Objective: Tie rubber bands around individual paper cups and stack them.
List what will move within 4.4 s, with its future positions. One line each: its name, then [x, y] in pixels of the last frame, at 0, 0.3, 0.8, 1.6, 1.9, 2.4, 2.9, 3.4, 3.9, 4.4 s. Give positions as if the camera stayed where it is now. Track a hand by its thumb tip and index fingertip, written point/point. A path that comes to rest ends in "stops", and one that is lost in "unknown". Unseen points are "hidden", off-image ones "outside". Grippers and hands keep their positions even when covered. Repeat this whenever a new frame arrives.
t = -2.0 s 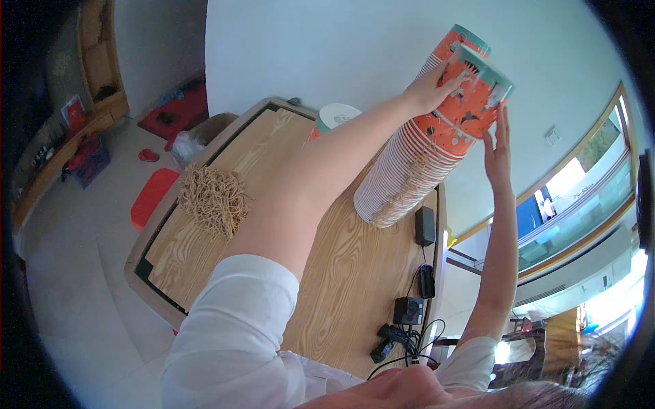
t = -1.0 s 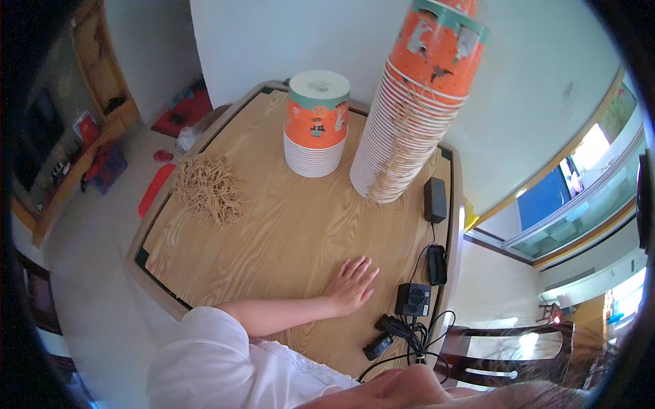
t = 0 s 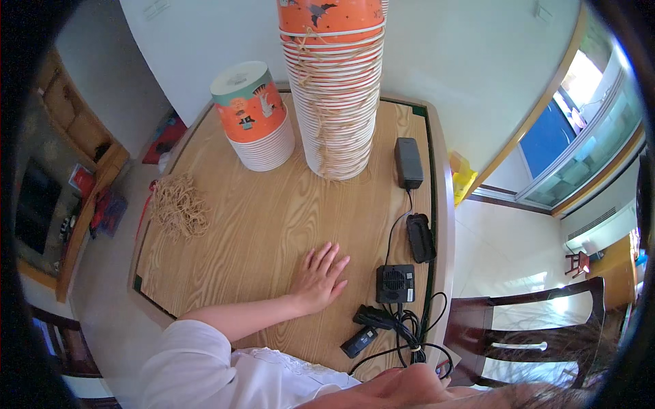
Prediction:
orange and teal paper cup: [249, 102] [249, 102] [249, 102] [249, 102] [247, 105] [234, 104] [273, 25] [233, 246] [230, 252] [230, 252]
left hand: [343, 284]/[346, 258] [344, 284]/[347, 258] [345, 284]/[348, 258] [281, 198]/[259, 181] [261, 151]/[237, 142] [266, 147]/[242, 141] [203, 137]/[199, 133] [195, 237]/[205, 224] [207, 181]/[206, 180] [214, 201]/[212, 197]
right hand: [441, 376]/[445, 377] [442, 367]/[445, 369] [493, 356]/[496, 356] [355, 198]/[340, 177] [234, 100]/[227, 76] [246, 95]/[241, 86] outside [282, 166]/[284, 163] [282, 183]/[280, 180] [268, 187]/[266, 185]

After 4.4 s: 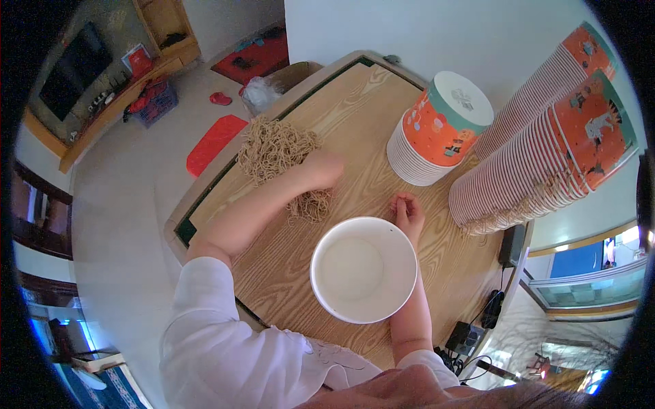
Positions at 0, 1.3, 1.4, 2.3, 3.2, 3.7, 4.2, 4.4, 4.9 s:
orange and teal paper cup: [364, 270] [364, 270] [364, 270] [364, 270] [375, 256] [380, 256] [386, 243] [388, 251] [381, 251]
piece of tan twine: hidden [411, 236] [407, 227] [412, 233] [405, 217] [413, 217] [413, 218] [407, 221] [422, 227]
left hand: [330, 181]/[328, 174] [400, 238]/[399, 231] [398, 234]/[399, 226] [403, 236]/[405, 227] [395, 221]/[395, 214] [401, 220]/[401, 215] [402, 219]/[407, 216] [406, 234]/[414, 230] [407, 229]/[417, 222]
right hand: [399, 200]/[397, 196] [405, 245]/[417, 214] [408, 243]/[415, 226] [414, 237]/[420, 232] [422, 234]/[426, 222] [426, 233]/[429, 221] [431, 237]/[437, 223] [435, 240]/[441, 223] [439, 222]/[441, 220]

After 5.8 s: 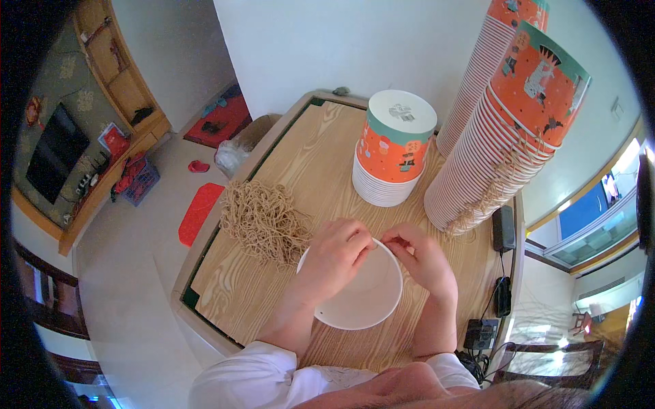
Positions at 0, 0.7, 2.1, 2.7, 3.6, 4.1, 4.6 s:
orange and teal paper cup: [354, 287] [359, 288] [342, 292] [336, 291] stops
piece of tan twine: [379, 241] [382, 242] [388, 257] stops
left hand: [365, 251]/[365, 246] [368, 253]/[367, 247] [383, 257]/[384, 261] [383, 259]/[386, 260] [385, 257]/[386, 256] [378, 258]/[377, 257] [374, 257]/[373, 256]
right hand: [391, 245]/[385, 238] [393, 241]/[391, 238] [408, 218]/[406, 211] [396, 253]/[386, 243] [398, 255]/[390, 246] [410, 240]/[409, 236] [416, 245]/[416, 243]

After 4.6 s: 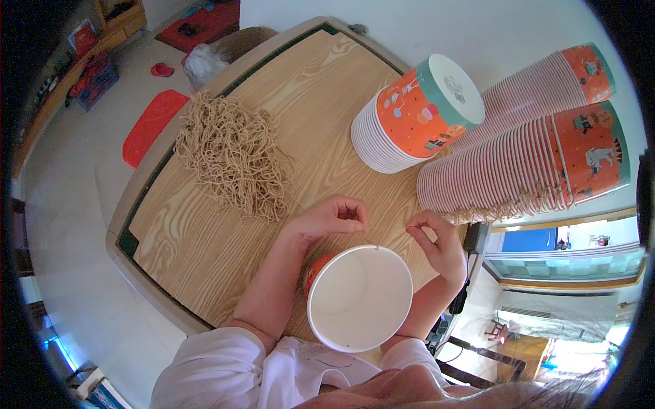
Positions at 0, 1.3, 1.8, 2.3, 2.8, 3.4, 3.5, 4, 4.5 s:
left hand: [362, 231]/[361, 229] [365, 228]/[362, 227] [362, 228]/[362, 222] [365, 232]/[365, 220] [365, 241]/[373, 236] [368, 240]/[373, 237] [369, 241]/[373, 239] [365, 221]/[380, 226] [372, 228]/[376, 226]
right hand: [411, 230]/[411, 228] [420, 219]/[419, 224] [387, 227]/[389, 222] [379, 221]/[383, 216] [377, 223]/[379, 216] [377, 226]/[378, 222] [380, 228]/[380, 223] [389, 239]/[391, 230] [387, 232]/[390, 223]

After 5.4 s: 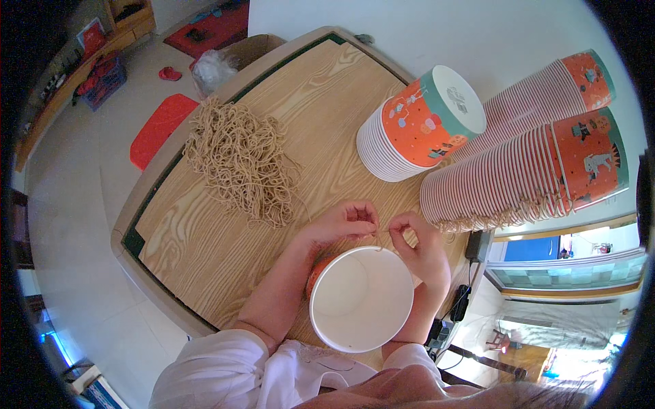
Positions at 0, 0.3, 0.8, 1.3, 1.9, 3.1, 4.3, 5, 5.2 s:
piece of tan twine: [380, 234] [377, 235] [373, 230] [367, 240] [370, 240] [375, 229] [380, 224] [381, 230] [382, 232]
left hand: [374, 230]/[374, 226] [370, 226]/[371, 223] [362, 222]/[366, 215] [368, 238]/[371, 230] [370, 234]/[373, 229] [365, 223]/[365, 221] [369, 216]/[370, 214] stops
right hand: [392, 235]/[393, 228] [393, 238]/[391, 229] [389, 246]/[380, 245] [391, 244]/[381, 244] [394, 242]/[384, 242] [399, 240]/[389, 242] [380, 225]/[384, 213] [379, 231]/[378, 222] [381, 235]/[379, 227]

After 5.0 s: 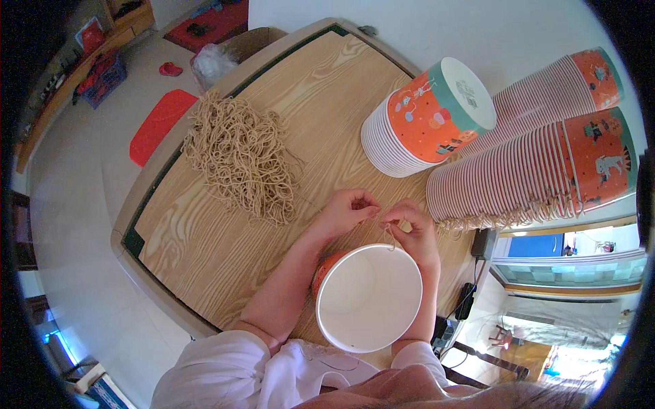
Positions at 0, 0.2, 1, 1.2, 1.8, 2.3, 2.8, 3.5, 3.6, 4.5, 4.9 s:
orange and teal paper cup: [368, 298] [368, 298] [368, 298] [368, 298] [365, 319] [379, 237] [374, 274] stops
piece of tan twine: [387, 227] [388, 229] [381, 239] [379, 240] [376, 236] [336, 236] [381, 270] [376, 274] [365, 268] [370, 278] [354, 296]
left hand: [376, 212]/[377, 209] [375, 211]/[375, 208] [369, 208]/[367, 205] [368, 208]/[366, 205] [369, 206]/[368, 202] [332, 213]/[351, 196] [385, 267]/[380, 262] [353, 326]/[354, 323] [355, 313]/[364, 315] [328, 314]/[328, 310] [394, 264]/[417, 233]
right hand: [385, 228]/[384, 220] [387, 233]/[386, 225] [396, 263]/[394, 255] [391, 264]/[388, 257] [388, 272]/[383, 258] [430, 257]/[425, 251] [378, 283]/[399, 262] [420, 265]/[424, 254] [421, 269]/[424, 258] [423, 278]/[428, 269] [388, 263]/[391, 256]

